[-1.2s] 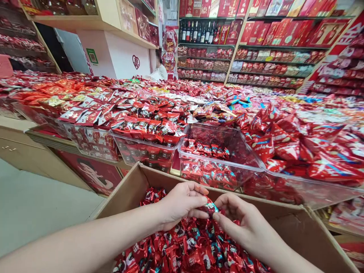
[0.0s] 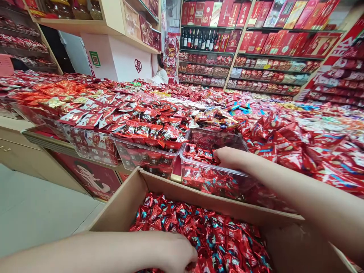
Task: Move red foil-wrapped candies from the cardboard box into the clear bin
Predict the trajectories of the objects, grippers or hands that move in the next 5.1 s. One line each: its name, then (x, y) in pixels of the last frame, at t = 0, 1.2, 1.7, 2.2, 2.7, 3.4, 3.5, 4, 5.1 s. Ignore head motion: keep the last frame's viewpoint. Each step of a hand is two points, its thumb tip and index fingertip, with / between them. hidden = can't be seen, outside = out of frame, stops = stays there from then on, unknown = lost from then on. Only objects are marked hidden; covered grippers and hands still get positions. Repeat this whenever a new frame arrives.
red foil-wrapped candy: hidden (214, 236) (218, 218) (220, 213) (221, 211) hidden hidden hidden hidden
left hand: outside/(192, 271) (215, 261)/(208, 234) (220, 226)/(216, 210) (218, 216)/(216, 207) (218, 227)/(214, 225) (206, 255)/(213, 255) (205, 261)/(214, 259) (198, 267)/(205, 262) outside
right hand: (221, 165)/(218, 163) (216, 157)/(218, 155) (227, 224)/(222, 224) (231, 216)/(223, 209) (232, 216)/(228, 210) (209, 170)/(205, 171) (209, 169)/(205, 168) (211, 170)/(208, 172) (217, 272)/outside

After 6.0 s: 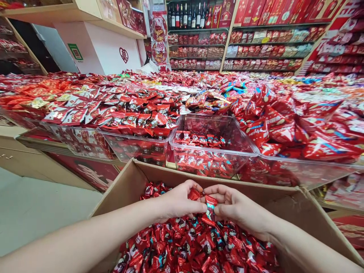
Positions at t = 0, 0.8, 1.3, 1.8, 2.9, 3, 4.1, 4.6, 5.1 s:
red foil-wrapped candy: (209, 208) (225, 162) hidden hidden hidden hidden hidden hidden hidden
red foil-wrapped candy: (195, 195) (197, 229) (195, 225) (206, 198) (213, 211) (215, 215) hidden hidden hidden
left hand: (208, 208)/(203, 194) (198, 250)/(208, 227) (190, 242)/(207, 224) (210, 214)/(212, 188) (219, 213)/(220, 197) (216, 206)/(219, 196) unknown
right hand: (213, 211)/(206, 193) (233, 153)/(224, 154) (208, 152)/(204, 155) (215, 156)/(211, 158) (215, 209)/(221, 213) (215, 212)/(217, 213) (191, 137)/(193, 140) (190, 140)/(192, 140) (187, 126)/(190, 128)

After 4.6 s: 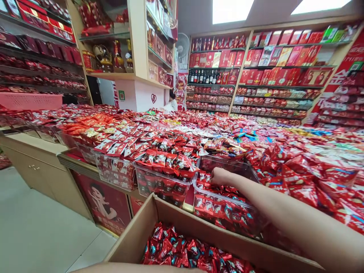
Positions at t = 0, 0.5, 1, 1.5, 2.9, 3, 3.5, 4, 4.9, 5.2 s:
right hand: (210, 180)/(212, 180) (214, 170)/(215, 171) outside outside (246, 184)/(240, 182) (245, 191)/(239, 193) (242, 189)/(239, 195) outside outside (245, 259)/(243, 267)

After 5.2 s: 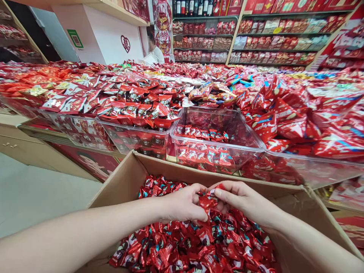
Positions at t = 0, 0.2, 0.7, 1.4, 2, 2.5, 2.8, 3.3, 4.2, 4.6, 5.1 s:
red foil-wrapped candy: (209, 200) (211, 197) (222, 174) hidden hidden hidden hidden hidden hidden hidden hidden
red foil-wrapped candy: hidden hidden hidden (202, 217) (201, 209) (201, 213) (200, 214) (199, 215) (203, 189) (206, 202) (214, 191)
left hand: (209, 222)/(212, 198) (214, 213)/(214, 205) (216, 225)/(215, 216) (207, 237)/(211, 223) (205, 229)/(209, 213) (205, 230)/(208, 217) (205, 231)/(208, 218) (204, 234)/(206, 219) (210, 206)/(206, 187) (211, 204)/(212, 177) (212, 191)/(225, 194)
right hand: (214, 192)/(213, 197) (214, 193)/(214, 196) (225, 176)/(221, 166) (206, 138)/(204, 138) (201, 141)/(201, 140) (198, 145)/(200, 139) (200, 148)/(201, 143) (199, 148)/(201, 142) (195, 120)/(197, 124) (215, 191)/(205, 186) (218, 188)/(219, 194)

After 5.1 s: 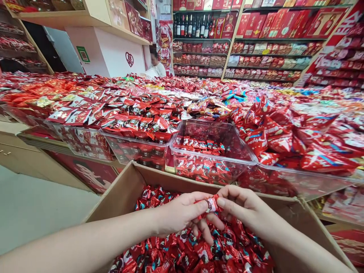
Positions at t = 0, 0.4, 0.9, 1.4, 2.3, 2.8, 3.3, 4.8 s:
red foil-wrapped candy: (212, 204) (215, 140) hidden hidden hidden hidden hidden hidden
red foil-wrapped candy: hidden hidden hidden hidden (205, 207) (203, 200) (208, 199) hidden
left hand: (211, 203)/(224, 207) (201, 254)/(215, 242) (182, 256)/(188, 247) outside/(167, 271) (202, 217)/(202, 213) (209, 203)/(208, 195) (207, 202)/(205, 191) (200, 217)/(203, 214)
right hand: (216, 201)/(218, 206) (220, 138)/(219, 139) (195, 141)/(192, 142) (207, 253)/(201, 246) (207, 217)/(209, 206) (215, 207)/(211, 209) (213, 202)/(214, 194) (199, 150)/(195, 146)

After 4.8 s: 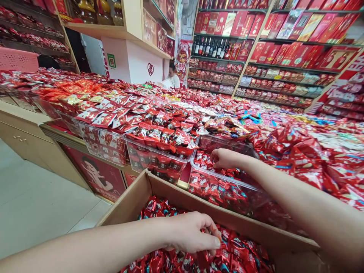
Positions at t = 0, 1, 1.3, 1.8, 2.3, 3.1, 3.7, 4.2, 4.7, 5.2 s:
red foil-wrapped candy: (204, 256) (226, 228) (226, 231) (233, 232) hidden hidden hidden hidden hidden hidden
left hand: (220, 248)/(222, 244) (230, 228)/(225, 214) (228, 230)/(223, 212) (222, 211)/(225, 215) (227, 241)/(226, 242) (220, 263)/(225, 262) (214, 265)/(219, 265) outside/(217, 271) outside outside/(211, 271)
right hand: (215, 167)/(211, 162) (236, 244)/(237, 242) (234, 242)/(232, 237) (247, 241)/(237, 226) (235, 155)/(231, 156) (218, 170)/(219, 169) (218, 166)/(219, 165) (220, 160)/(218, 158) (232, 177)/(237, 177) (237, 158)/(234, 161)

